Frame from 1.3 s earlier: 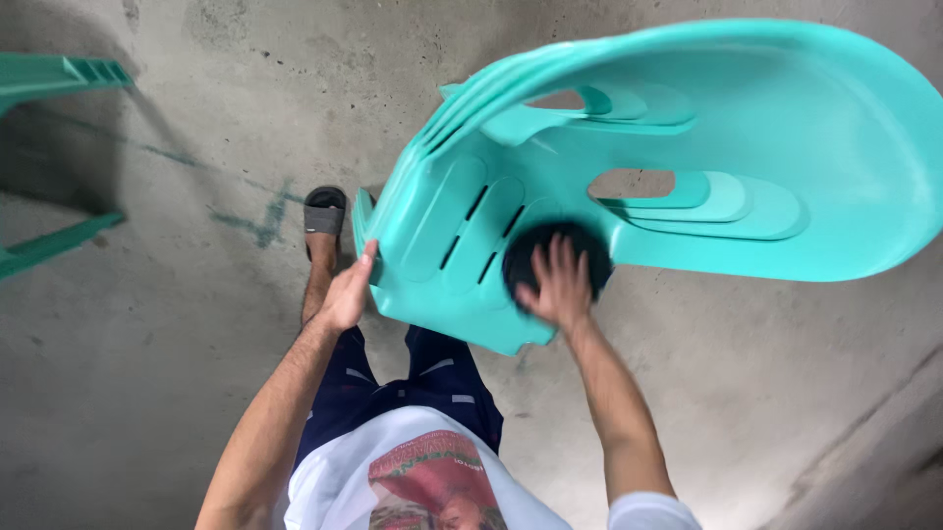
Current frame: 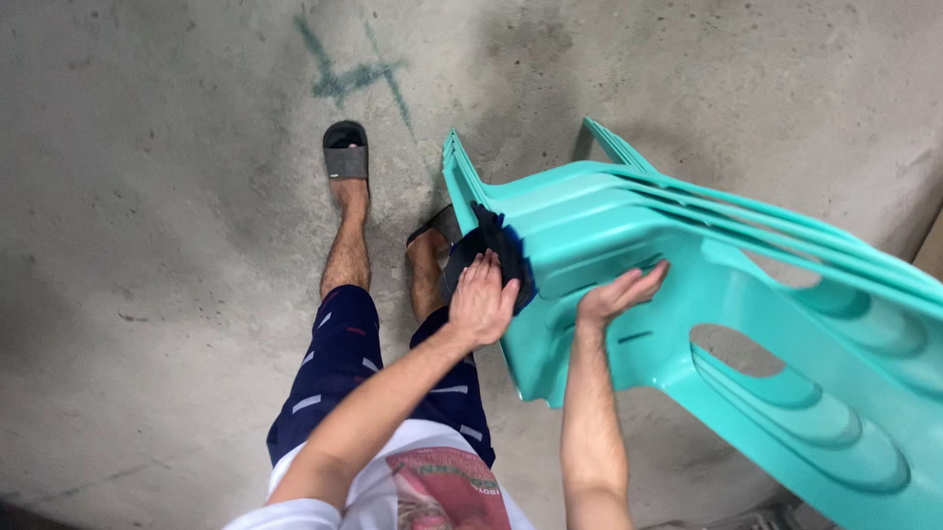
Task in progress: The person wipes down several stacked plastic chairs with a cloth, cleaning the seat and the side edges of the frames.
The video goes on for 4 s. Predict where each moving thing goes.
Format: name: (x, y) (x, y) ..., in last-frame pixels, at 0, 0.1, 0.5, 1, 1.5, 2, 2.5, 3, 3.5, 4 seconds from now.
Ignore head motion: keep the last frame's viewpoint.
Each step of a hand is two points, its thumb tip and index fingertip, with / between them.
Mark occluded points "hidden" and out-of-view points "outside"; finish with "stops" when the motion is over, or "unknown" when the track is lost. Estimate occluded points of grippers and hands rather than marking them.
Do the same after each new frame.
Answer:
stack of teal plastic chairs: (678, 280) (686, 274) (645, 217) (654, 245) (687, 280) (708, 287) (698, 287) (728, 255) (705, 250) (704, 233)
dark blue cleaning cloth: (489, 258) (484, 251) (453, 174) (473, 262) (531, 225) (503, 189) (531, 312) (556, 318) (585, 302) (889, 303)
left hand: (514, 283)/(491, 252) (501, 275)/(489, 247) (463, 202)/(460, 188) (502, 315)/(486, 274) (562, 275)/(563, 225) (518, 209)/(508, 184) (511, 352)/(537, 325) (551, 227)/(543, 175) (561, 209)/(548, 170) (560, 202)/(545, 163)
right hand: (633, 272)/(660, 261) (630, 257)/(670, 251) (618, 232)/(674, 222) (602, 257)/(656, 249) (604, 282)/(655, 268) (621, 279)/(674, 266) (642, 284)/(652, 259) (532, 301)/(573, 268) (541, 298)/(590, 261) (839, 247)/(926, 299)

